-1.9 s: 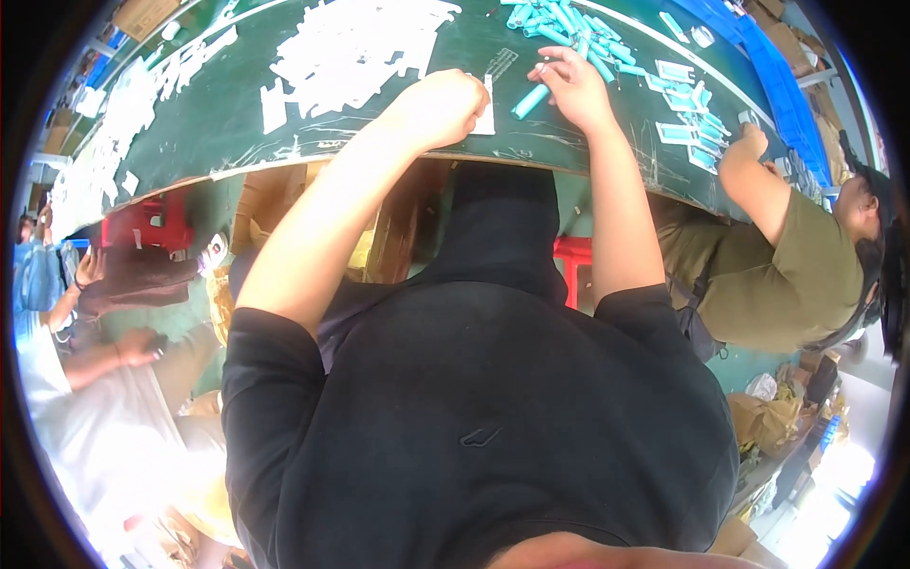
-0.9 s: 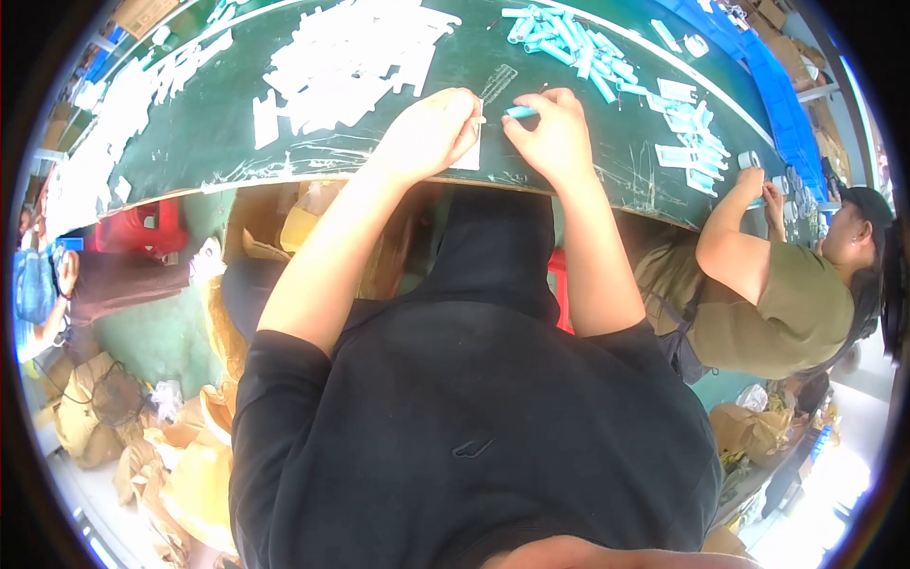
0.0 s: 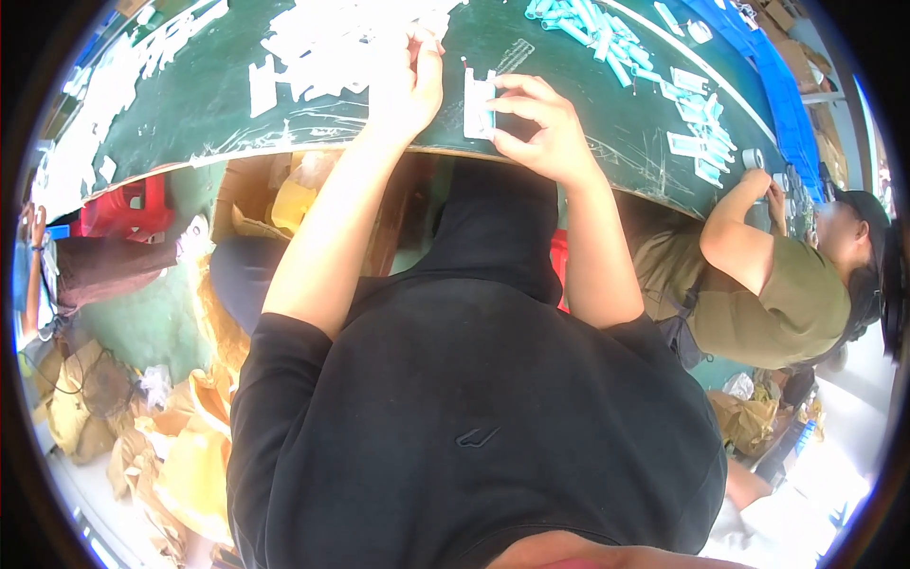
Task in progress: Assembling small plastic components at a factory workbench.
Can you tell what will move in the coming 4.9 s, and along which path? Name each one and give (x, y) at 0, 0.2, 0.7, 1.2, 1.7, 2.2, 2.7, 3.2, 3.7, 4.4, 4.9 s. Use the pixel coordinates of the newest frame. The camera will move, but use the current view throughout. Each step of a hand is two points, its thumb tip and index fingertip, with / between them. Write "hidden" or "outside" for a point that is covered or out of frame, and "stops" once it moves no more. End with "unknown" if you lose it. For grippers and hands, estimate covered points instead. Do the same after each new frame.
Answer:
teal battery with wire: (489, 108) (492, 109) (528, 87) hidden hidden hidden hidden hidden hidden hidden hidden
white notched plastic holder: (476, 107) (479, 108) (516, 80) (680, 73) hidden hidden hidden hidden hidden hidden hidden
teal battery with wire: (619, 71) (619, 71) (619, 71) (619, 71) (618, 66) (612, 46) (544, 79) (545, 83) (537, 90) (544, 83) (544, 83)
white notched plastic holder: hidden hidden hidden hidden (439, 32) (463, 34) (507, 123) (509, 127) (508, 142) (511, 128) (511, 121)
left hand: (432, 44)/(435, 44) (437, 48)/(440, 49) (409, 193)/(410, 196) (316, 217)/(319, 216) (453, 122)/(459, 115) (442, 62)/(432, 30) (475, 130)/(497, 114) (482, 127)/(482, 127) (481, 126)/(484, 121) (489, 121)/(489, 116) (488, 109)/(489, 101)
right hand: (499, 135)/(490, 106) (500, 137)/(490, 109) (518, 121)/(538, 89) (691, 84)/(697, 71) (615, 76)/(624, 66) (617, 49)/(609, 39) (549, 66)/(550, 70) (535, 87)/(528, 59) (544, 107)/(523, 63) (539, 96)/(530, 61) (538, 96)/(529, 62)

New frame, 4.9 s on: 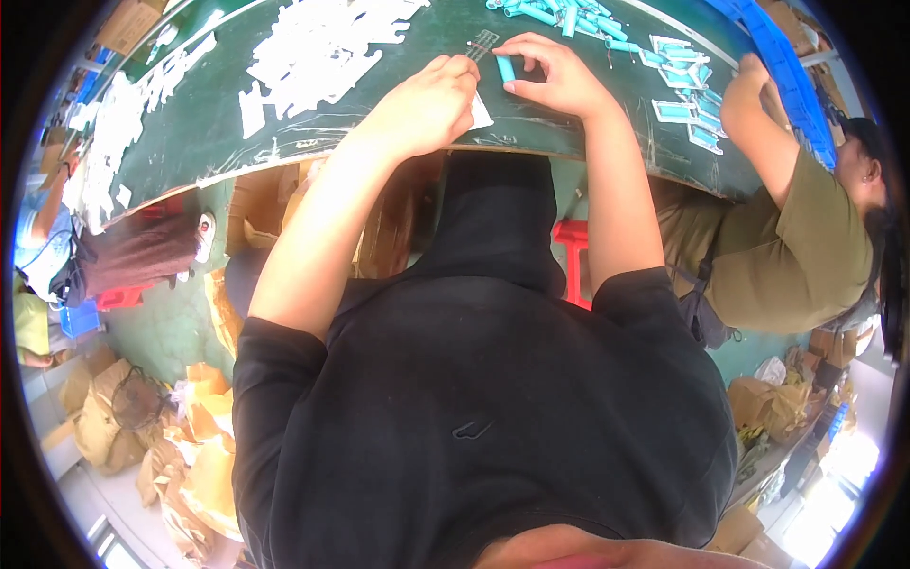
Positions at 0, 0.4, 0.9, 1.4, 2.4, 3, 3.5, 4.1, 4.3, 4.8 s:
teal battery with wire: (506, 70) (507, 65) (482, 101) (482, 101) (653, 82) hidden hidden hidden hidden hidden
white notched plastic holder: (479, 111) (473, 104) (463, 103) (459, 105) (643, 81) hidden hidden hidden hidden hidden
teal battery with wire: (623, 47) (623, 47) (623, 47) (623, 47) (623, 47) (617, 46) (574, 51) (548, 72) stops
teal battery with wire: hidden hidden hidden hidden hidden hidden hidden (582, 35) (600, 41) (483, 92)
left hand: (460, 104)/(461, 97) (454, 82)/(451, 73) (324, 183)/(328, 189) (325, 219)/(325, 222) (329, 229)/(326, 232) (322, 213)/(325, 213) (332, 211)/(330, 210) (385, 209)/(395, 216) (408, 154)/(420, 159) (366, 34)/(360, 13)
right hand: (512, 85)/(496, 53) (515, 82)/(498, 53) (489, 123)/(473, 89) (490, 126)/(474, 92) (638, 79)/(669, 79) (624, 61)/(633, 55) (580, 64)/(587, 46) (609, 15)/(604, 30) (617, 22)/(618, 40) (480, 119)/(502, 103)

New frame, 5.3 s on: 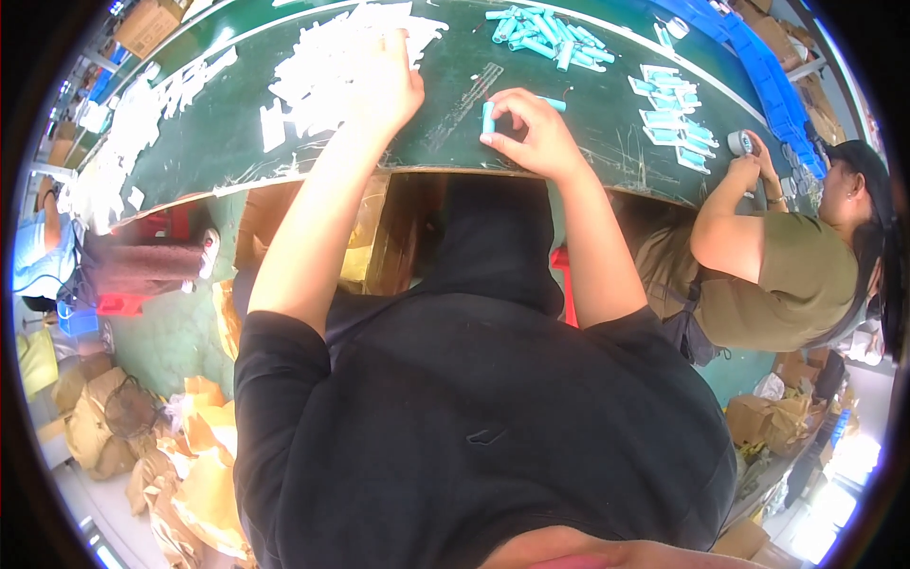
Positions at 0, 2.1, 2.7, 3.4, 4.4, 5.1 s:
teal battery with wire: (488, 118) (502, 102) (504, 109) (474, 134) (520, 110) hidden
white notched plastic holder: (412, 50) (488, 154) (475, 149) (462, 137) (507, 106) hidden
left hand: (411, 71)/(407, 44) (466, 134)/(470, 134) (471, 126)/(469, 113) (334, 214)/(332, 213) (337, 229)/(336, 228) (360, 245)/(360, 244)
right hand: (490, 139)/(501, 116) (504, 117)/(512, 88) (502, 121)/(506, 96) (482, 158)/(473, 125) (508, 135)/(527, 106) (557, 91)/(568, 79)

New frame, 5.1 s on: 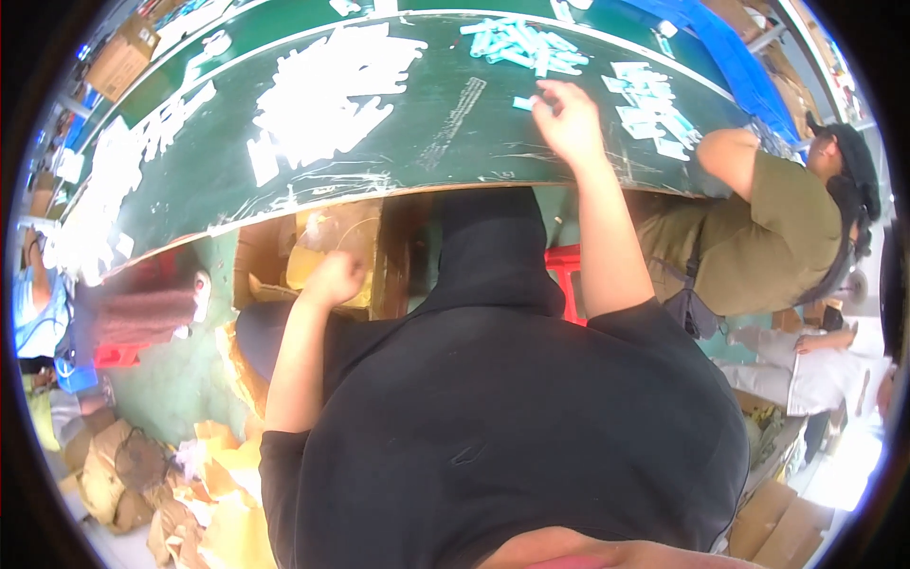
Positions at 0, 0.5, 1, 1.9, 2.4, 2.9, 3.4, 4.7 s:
teal battery with wire: (526, 104) (522, 117) (528, 115) (530, 115) (532, 117) (526, 115) (509, 118) (481, 147)
white notched plastic holder: hidden (342, 112) (469, 115) (470, 145) (467, 134) (467, 137) (474, 133) (472, 147)
left hand: (361, 271)/(361, 270) (389, 119)/(383, 107) (487, 106)/(455, 86) (453, 141)/(456, 134) (456, 139)/(457, 123) (456, 132)/(458, 125) (465, 130)/(465, 123) (437, 104)/(432, 107)
right hand: (540, 100)/(549, 86) (514, 119)/(520, 109) (518, 116)/(521, 108) (517, 115)/(525, 102) (521, 118)/(529, 103) (515, 117)/(525, 100) (501, 129)/(508, 104) (496, 176)/(479, 137)

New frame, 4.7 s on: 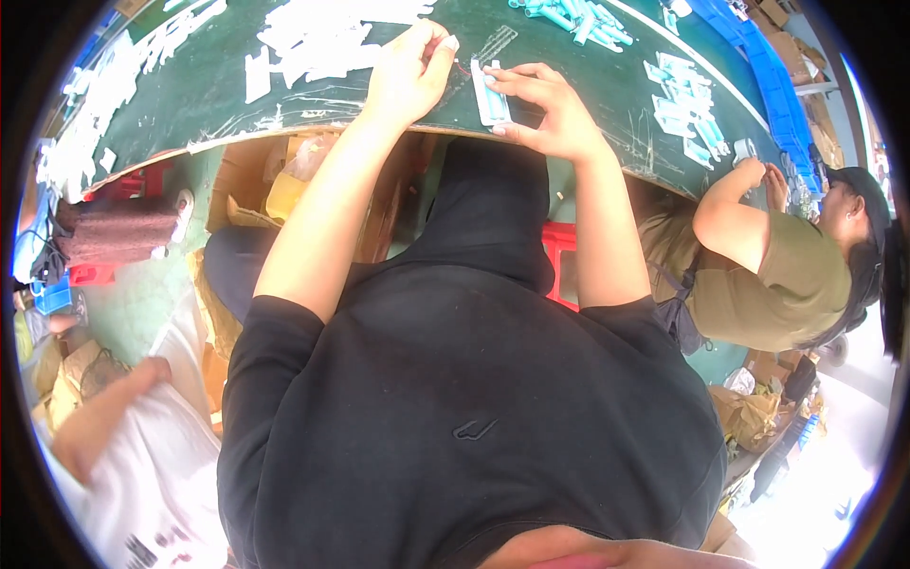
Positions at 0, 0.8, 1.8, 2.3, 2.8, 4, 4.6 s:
teal battery with wire: (493, 97) (680, 88) hidden hidden hidden hidden hidden
white notched plastic holder: (483, 95) (669, 86) hidden hidden hidden hidden hidden
teal battery with wire: hidden hidden (589, 30) (588, 31) (527, 48) (512, 63) (506, 64)
white notched plastic holder: hidden hidden hidden (275, 78) (450, 72) (470, 101) (466, 83)
left hand: (455, 43)/(448, 45) (308, 205)/(304, 209) (303, 87)/(278, 56) (287, 70)/(284, 62) (445, 89)/(441, 86) (458, 91)/(464, 86) (457, 64)/(460, 55)
right hand: (504, 130)/(494, 86) (666, 85)/(693, 91) (583, 37)/(610, 27) (606, 30)/(612, 12) (542, 45)/(530, 38) (531, 79)/(509, 42) (513, 83)/(501, 50)

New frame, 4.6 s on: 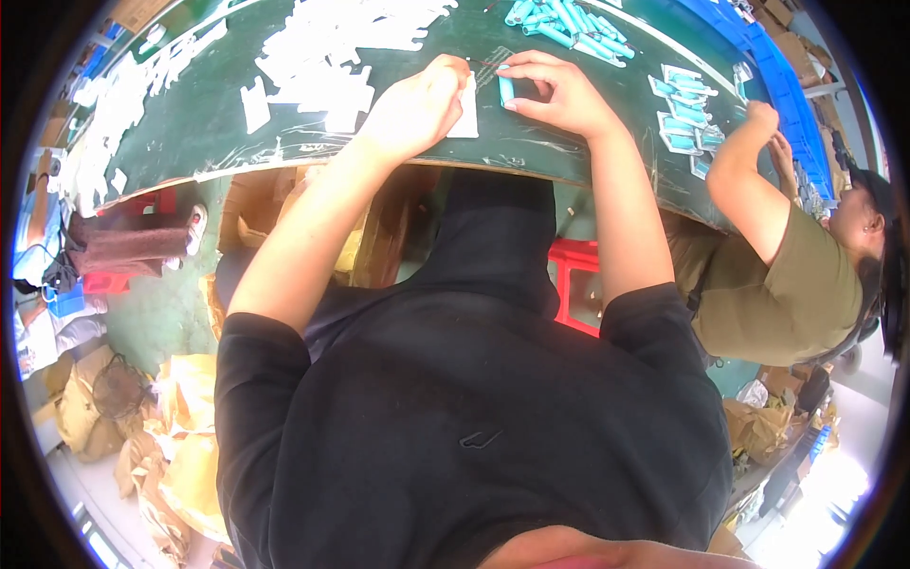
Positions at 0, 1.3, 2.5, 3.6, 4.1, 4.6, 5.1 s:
teal battery with wire: (506, 88) (469, 115) hidden hidden hidden hidden hidden
teal battery with wire: hidden hidden (575, 46) (504, 77) (508, 69) stops
white notched plastic holder: (346, 105) (346, 105) (346, 105) (429, 99) (450, 118) (455, 126) (459, 123)
left hand: (456, 91)/(457, 82) (450, 73)/(446, 63) (306, 213)/(313, 205) (432, 150)/(451, 130) (435, 127)/(443, 121) (440, 112)/(441, 112) (449, 109)/(450, 93)
right hand: (515, 107)/(501, 73) (479, 140)/(472, 105) (575, 50)/(583, 31) (514, 82)/(499, 65) (501, 81)/(502, 64) (499, 72)/(503, 57) (499, 71)/(504, 54)

